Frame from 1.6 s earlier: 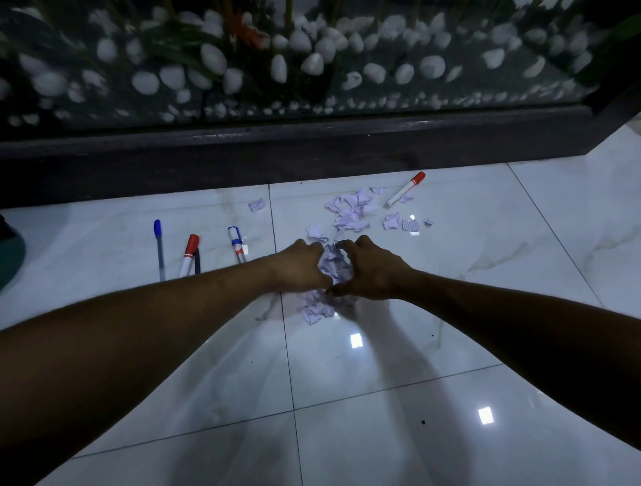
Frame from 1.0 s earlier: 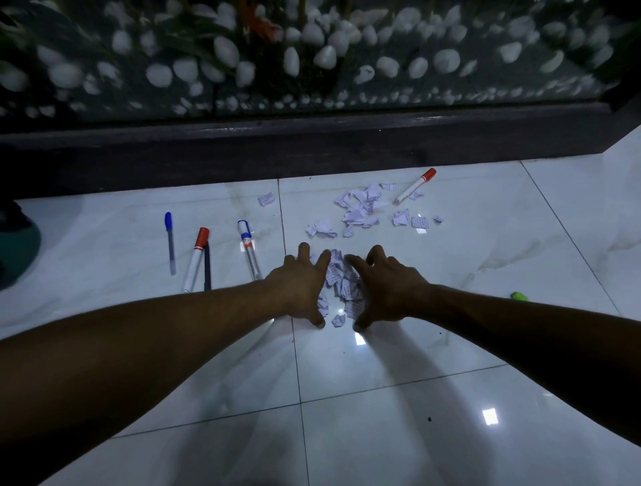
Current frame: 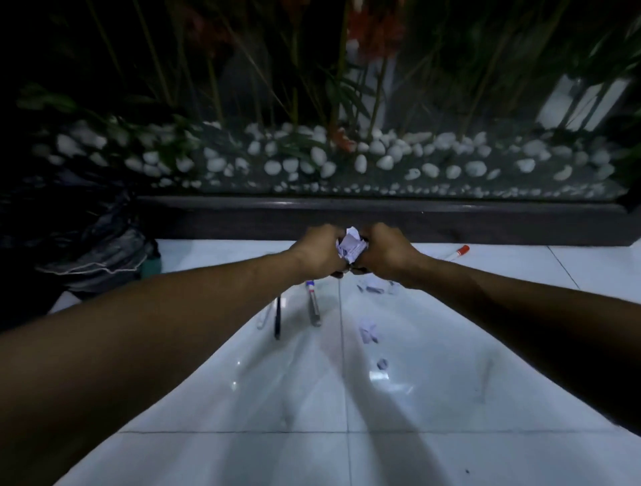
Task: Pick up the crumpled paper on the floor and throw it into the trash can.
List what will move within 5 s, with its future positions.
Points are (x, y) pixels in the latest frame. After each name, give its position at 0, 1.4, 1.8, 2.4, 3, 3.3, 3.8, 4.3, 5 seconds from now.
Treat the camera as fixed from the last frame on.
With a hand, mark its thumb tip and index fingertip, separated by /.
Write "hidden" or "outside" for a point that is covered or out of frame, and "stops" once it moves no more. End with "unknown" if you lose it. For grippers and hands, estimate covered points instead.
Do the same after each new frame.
bunch of crumpled paper scraps: (351, 246) (36, 233) hidden hidden hidden hidden hidden hidden hidden
bunch of crumpled paper scraps: (377, 287) (377, 287) (377, 287) (377, 287) (392, 269) (383, 283) (384, 287) (393, 292) (396, 294)
left hand: (337, 260)/(342, 253) (87, 194)/(77, 178) (233, 224)/(227, 209) (331, 282)/(326, 264) (375, 285)/(360, 262) (376, 286)/(372, 265) (381, 282)/(369, 254) (389, 286)/(379, 258) (392, 296)/(389, 267)
right hand: (347, 254)/(348, 254) (128, 206)/(131, 182) (288, 246)/(289, 225) (385, 289)/(387, 270) (390, 280)/(401, 268) (393, 274)/(401, 270) (445, 288)/(458, 276) (448, 267)/(450, 261) (436, 272)/(443, 269)

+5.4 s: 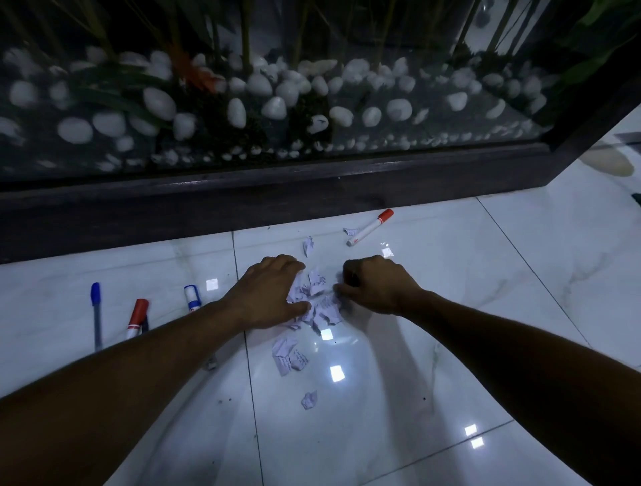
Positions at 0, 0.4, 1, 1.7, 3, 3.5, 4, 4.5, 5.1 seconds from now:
bunch of crumpled paper scraps: (314, 300) (314, 301) (308, 304) (309, 332) (311, 367) (314, 380) (313, 378) (307, 356) (110, 195)
left hand: (312, 303)/(305, 260) (311, 305)/(302, 262) (309, 290)/(291, 242) (308, 343)/(301, 294) (308, 417)/(300, 329) (306, 442)/(303, 340) (309, 414)/(305, 356) (305, 384)/(295, 363) (92, 250)/(64, 236)
right hand: (335, 281)/(353, 283) (320, 248)/(340, 237) (315, 268)/(304, 244) (335, 283)/(329, 278) (329, 415)/(314, 332) (322, 439)/(310, 344) (306, 416)/(310, 361) (296, 382)/(308, 370) (72, 266)/(89, 250)

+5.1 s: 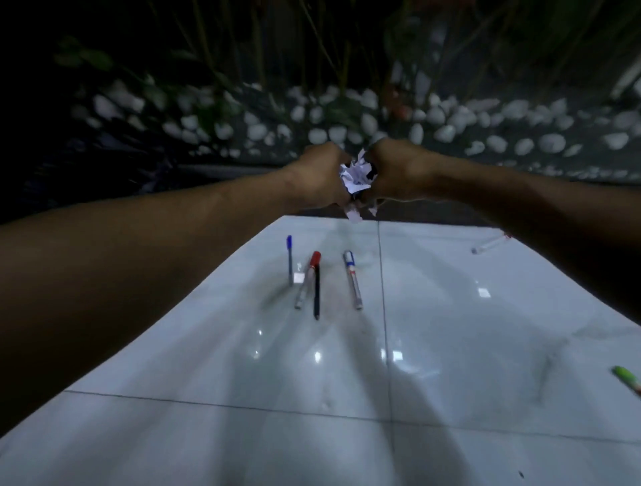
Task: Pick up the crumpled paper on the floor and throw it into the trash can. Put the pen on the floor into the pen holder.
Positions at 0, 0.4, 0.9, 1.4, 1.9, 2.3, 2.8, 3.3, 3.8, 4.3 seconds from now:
bunch of crumpled paper scraps: (356, 176) (165, 104) (113, 154) (122, 178) (130, 198) stops
single small paper scrap: (225, 244) (225, 244) (225, 244) (225, 244) (225, 244) (220, 217) (211, 174) (127, 176) hidden hidden
left hand: (356, 202)/(344, 192) (164, 140)/(148, 124) (101, 177)/(90, 161) (171, 150)/(165, 135) (215, 288)/(209, 261) (211, 305)/(203, 271) (201, 248)/(193, 213) (114, 237)/(96, 191) (148, 244)/(112, 184) (315, 246)/(302, 181)
right hand: (353, 206)/(369, 199) (152, 141)/(154, 123) (98, 174)/(107, 153) (197, 153)/(201, 154) (223, 236)/(228, 225) (229, 249)/(222, 246) (207, 173)/(208, 177) (118, 173)/(117, 163) (183, 178)/(183, 150) (405, 238)/(396, 185)

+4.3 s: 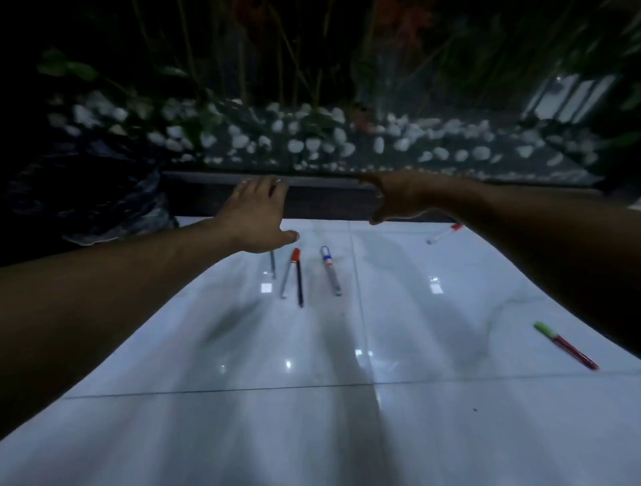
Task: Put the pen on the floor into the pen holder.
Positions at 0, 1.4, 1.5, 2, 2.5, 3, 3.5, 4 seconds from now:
left hand: (306, 234)/(291, 180) (393, 210)/(364, 185) (413, 163)/(376, 140) unknown
right hand: (379, 225)/(369, 183) (410, 210)/(430, 196) (430, 159)/(449, 145) unknown

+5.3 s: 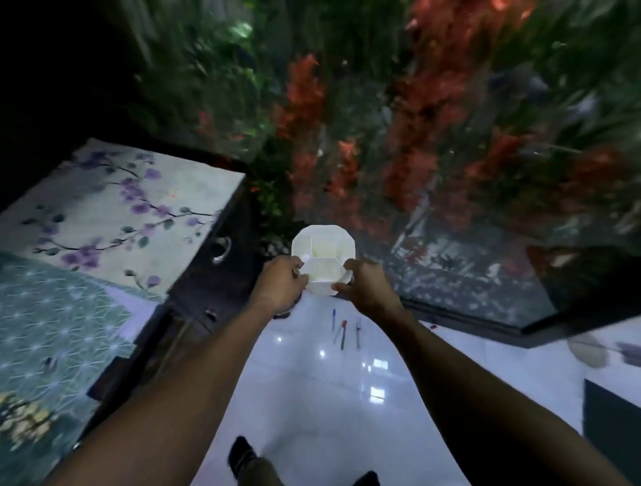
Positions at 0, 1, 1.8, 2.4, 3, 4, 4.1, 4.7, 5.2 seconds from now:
cream faceted pen holder: (324, 258) (390, 343) (391, 354) stops
red pen with green cap: (456, 403) (456, 403) (456, 403) (456, 403) hidden (434, 367) (430, 359) (409, 337) (398, 339)
left hand: (304, 278)/(302, 277) (377, 352)/(377, 343) (379, 356)/(384, 347) (380, 347)/(384, 332) (417, 363)/(424, 349) (407, 349)/(404, 338) (402, 343)/(399, 333) (381, 346)/(381, 342) (380, 346)/(382, 341)
right hand: (334, 288)/(344, 273) (388, 360)/(396, 358) (394, 366)/(402, 358) (411, 362)/(419, 365) (445, 393)/(453, 393) (433, 366)/(435, 365) (430, 358)/(431, 357) (409, 340)/(409, 338) (405, 340)/(405, 340)

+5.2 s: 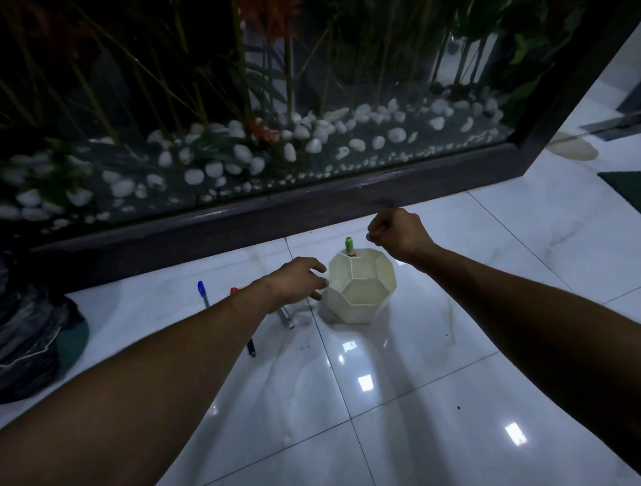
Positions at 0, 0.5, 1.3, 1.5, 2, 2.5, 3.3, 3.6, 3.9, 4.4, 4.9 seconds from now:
white marker with red cap: (387, 224) (387, 224) (385, 228) (394, 214) (419, 235) (404, 262) (397, 256) stops
white marker with red cap: (234, 292) (234, 292) (234, 292) (234, 292) (234, 292) (234, 292) (234, 292) (234, 292) (230, 317) (249, 272) (330, 237)
white marker with blue band: (285, 317) (285, 317) (285, 317) (285, 317) (285, 317) (285, 317) (285, 317) (277, 302) (277, 301) (286, 268) (393, 220)
left hand: (326, 283)/(326, 273) (330, 271)/(330, 264) (338, 271)/(335, 269) (341, 272)/(337, 269) (355, 265)/(346, 267) (349, 271)/(338, 272) (257, 285)/(247, 280) (233, 311)/(220, 307) (238, 320)/(227, 314) (256, 279)/(248, 276) (332, 248)/(326, 242)
right hand: (369, 237)/(370, 235) (390, 226)/(393, 224) (390, 242)/(392, 227) (398, 230)/(395, 224) (413, 254)/(410, 243) (405, 267)/(402, 258) (262, 266)/(269, 258) (265, 293)/(271, 282) (272, 293)/(275, 283) (279, 269)/(284, 265) (392, 221)/(394, 217)

